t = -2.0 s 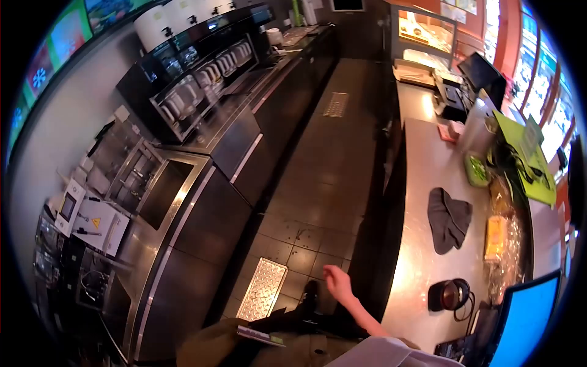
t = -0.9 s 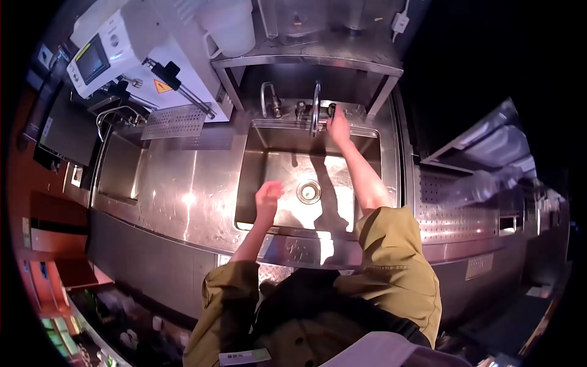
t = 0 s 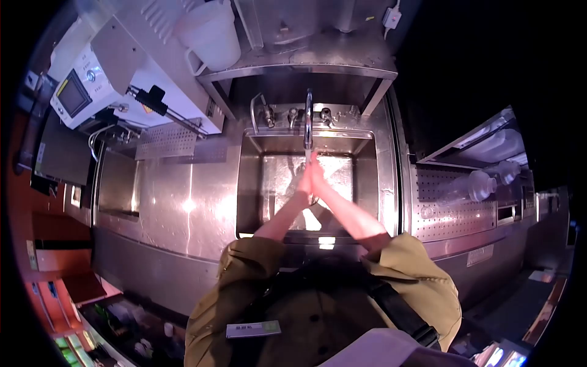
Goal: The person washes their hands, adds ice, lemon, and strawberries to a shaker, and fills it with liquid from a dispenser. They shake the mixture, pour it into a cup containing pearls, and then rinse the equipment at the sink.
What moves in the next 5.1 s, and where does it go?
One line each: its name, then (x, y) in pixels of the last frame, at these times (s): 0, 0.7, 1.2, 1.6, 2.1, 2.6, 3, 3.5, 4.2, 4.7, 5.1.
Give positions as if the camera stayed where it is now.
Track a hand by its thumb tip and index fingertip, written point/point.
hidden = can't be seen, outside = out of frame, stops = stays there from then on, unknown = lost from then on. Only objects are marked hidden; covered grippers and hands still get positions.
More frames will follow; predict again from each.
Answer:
clear plastic shaker cup: (496, 177) (496, 177) (496, 177) (496, 177) (496, 177) (490, 193) (501, 189) (509, 207) (506, 260) (509, 268) (506, 258)
clear domed shaker lid: (509, 171) (509, 171) (509, 171) (509, 171) (509, 171) (509, 171) (509, 171) (514, 189) (489, 205) stops
steel sliding ice bin lid: hidden hidden hidden (506, 189) (506, 189) (506, 189) (506, 189) (506, 189) (498, 187) (495, 176) (495, 176)
metal ice scoop: hidden hidden hidden hidden hidden hidden (513, 220) (513, 220) (513, 220) (502, 214) (500, 197)
left hand: (302, 167)/(310, 164) (301, 164)/(303, 165) (341, 199)/(339, 191) (454, 251)/(458, 247) (467, 212)/(466, 208) (466, 176)/(470, 177) (474, 181)/(478, 174) (480, 203)/(477, 195) (492, 273)/(478, 286) (501, 271)/(497, 290) (499, 259)/(496, 275)
right hand: (312, 152)/(307, 155) (321, 123)/(329, 120) (364, 226)/(360, 219) (450, 286)/(456, 278) (440, 296)/(438, 298) (530, 219)/(535, 207) (510, 181)/(513, 167) (520, 189)/(519, 185) (503, 208)/(503, 195) (486, 209)/(485, 199) (491, 189)/(490, 189)

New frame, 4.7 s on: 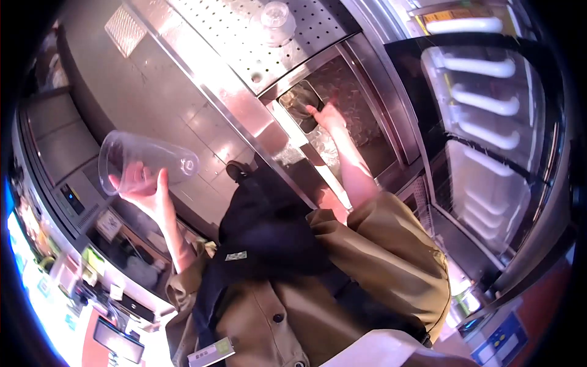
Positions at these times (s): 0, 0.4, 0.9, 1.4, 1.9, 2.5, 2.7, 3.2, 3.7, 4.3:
clear plastic shaker cup: (147, 163) (165, 136) (204, 131) (241, 119) (335, 132) (151, 107) (125, 155) (192, 279) (359, 331) (399, 342)
steel sliding ice bin lid: (378, 101) (378, 101) (378, 101) (378, 101) (378, 101) (378, 101) (378, 101) (376, 156) (396, 178) (396, 178)
metal ice scoop: (303, 101) (344, 97) (326, 90) (358, 138) (435, 272) (308, 128) (299, 140) hidden hidden hidden
left hand: (163, 170)/(114, 174) (196, 151)/(141, 148) (208, 155)/(169, 132) (242, 126)/(277, 95) (312, 138)/(347, 99) (186, 102)/(123, 77) (155, 137)/(97, 124) (198, 260)/(141, 257) (347, 344)/(366, 322) (396, 344)/(409, 333)
right hand: (312, 107)/(330, 102) (358, 114)/(360, 120) (337, 100)/(338, 102) (372, 139)/(369, 144) (438, 163)/(438, 169) (324, 105)/(330, 107) (322, 105)/(328, 101) (352, 166)/(361, 161) (332, 326)/(357, 311) (382, 323)/(384, 321)

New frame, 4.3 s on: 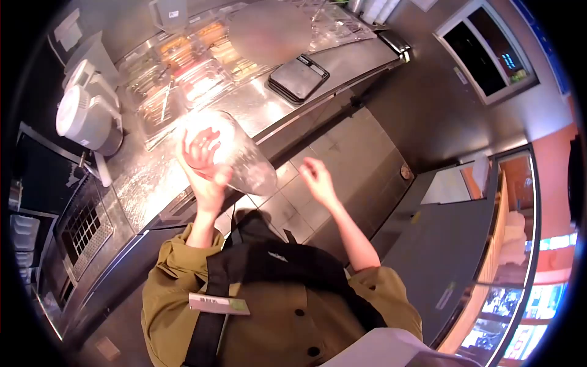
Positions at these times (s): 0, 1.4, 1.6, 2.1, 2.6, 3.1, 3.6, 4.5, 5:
clear plastic shaker cup: (227, 153) (279, 55) (280, 52) (280, 53) (282, 48) stops
clear lemon container lid: (235, 61) (235, 61) (235, 61) (246, 54) (251, 48) (286, 23) (305, 14) stops
metal tongs: hidden (260, 59) (260, 59) (260, 59) (260, 59) (260, 59) (247, 62) (258, 57) (277, 6)
left hand: (230, 169)/(184, 128) (294, 48)/(269, 54) (293, 46)/(272, 49) (296, 45)/(271, 52) (299, 41)/(272, 47) (303, 38)/(269, 48) (296, 51)/(264, 66) (312, 46)/(269, 34) (308, 44)/(267, 29)
right hand: (301, 170)/(306, 159) (296, 73)/(284, 75) (294, 71)/(281, 72) (252, 57)/(248, 56) (254, 60)/(252, 59) (286, 38)/(279, 33) (255, 60)/(254, 59) (267, 54)/(265, 55) (291, 2)/(279, 2)

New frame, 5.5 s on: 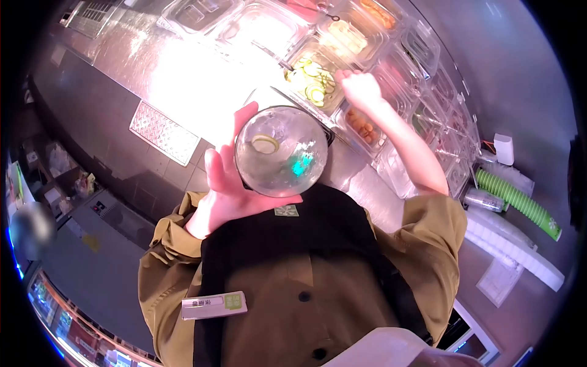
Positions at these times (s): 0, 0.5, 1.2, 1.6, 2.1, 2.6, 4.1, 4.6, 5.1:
clear plastic shaker cup: (281, 150) (283, 148) (267, 150) (266, 145) (268, 146) (261, 147) stops
clear lemon container lid: (400, 167) (400, 167) (400, 167) (411, 161) (328, 73) (317, 74) stops
metal tongs: (334, 81) (404, 120) (410, 137) (376, 174) (313, 108) (383, 96) (405, 100) (376, 156) (396, 97)
clear strawberry container lid: (393, 84) (393, 84) (393, 84) (393, 84) (393, 84) (385, 95) (362, 125) stops
left hand: (299, 200)/(212, 148) (303, 195)/(234, 126) (299, 186)/(212, 127) (299, 189)/(212, 128) (298, 191)/(219, 133) (297, 191)/(212, 129) (303, 232)/(220, 173) (287, 233)/(199, 198) (199, 120)/(107, 74)
right hand: (345, 83)/(344, 77) (426, 138)/(418, 112) (397, 153)/(409, 153) (392, 182)/(400, 178) (328, 110)/(330, 105) (383, 108)/(390, 105) (413, 112)/(419, 104) (408, 162)/(404, 117) (403, 110)/(405, 109)

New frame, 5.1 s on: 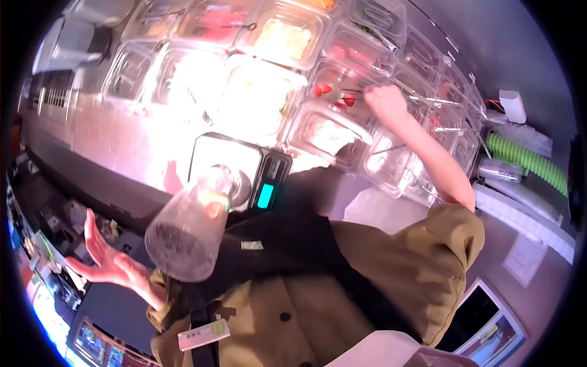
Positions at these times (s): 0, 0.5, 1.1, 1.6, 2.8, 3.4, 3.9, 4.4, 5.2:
clear plastic shaker cup: (193, 226) (193, 226) (193, 226) (193, 226) (148, 288) (92, 257) (48, 222) (34, 140) (24, 131)
metal tongs: (353, 95) (342, 88) (357, 97) (239, 268) hidden hidden hidden hidden hidden
clear strawberry container lid: (328, 134) (328, 134) (328, 134) (328, 134) (349, 99) hidden hidden hidden hidden
white plastic muddler: (78, 77) (78, 77) (78, 77) (78, 77) (78, 77) (78, 77) (85, 71) (40, 104) hidden
left hand: (117, 261)/(65, 257) (108, 233)/(74, 208) (144, 310)/(86, 241) (218, 313)/(115, 262) (143, 305)/(123, 319) (95, 266)/(78, 275) (47, 227)/(37, 227) (36, 155)/(27, 138) unknown
right hand: (371, 103)/(374, 101) (356, 95)/(353, 87) (372, 102)/(374, 100) (290, 275)/(253, 239) (353, 126)/(355, 123) (106, 128)/(97, 116) (86, 70)/(84, 68) unknown

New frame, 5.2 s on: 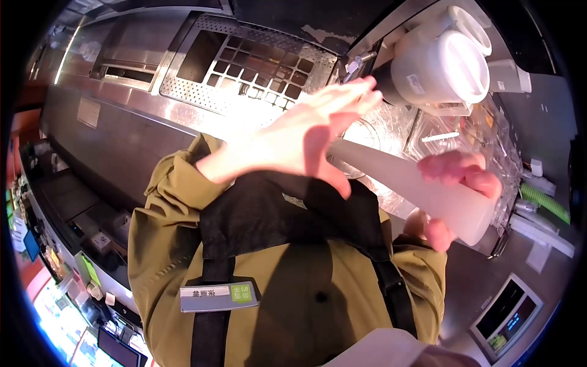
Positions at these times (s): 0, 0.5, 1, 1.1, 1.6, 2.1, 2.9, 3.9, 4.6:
clear plastic shaker cup: (353, 149) (353, 164) stops
white plastic muddler: (411, 183) (422, 212) (440, 215) (469, 246) (431, 230) (422, 214) (420, 209) (411, 181) (437, 211)
left hand: (340, 185)/(378, 108) (353, 186)/(375, 143) (354, 181)/(382, 155) (354, 183)/(381, 157) (352, 182)/(382, 155) (354, 180)/(384, 152) (351, 181)/(383, 157) (351, 181)/(381, 150) (351, 179)/(383, 148)
right hand: (431, 241)/(486, 175) (431, 277)/(456, 222) (426, 285)/(437, 246) (400, 252)/(409, 210) (409, 264)/(421, 250) (442, 282)/(446, 270) (423, 272)/(424, 266) (432, 258)/(442, 243) (419, 246)/(431, 219)

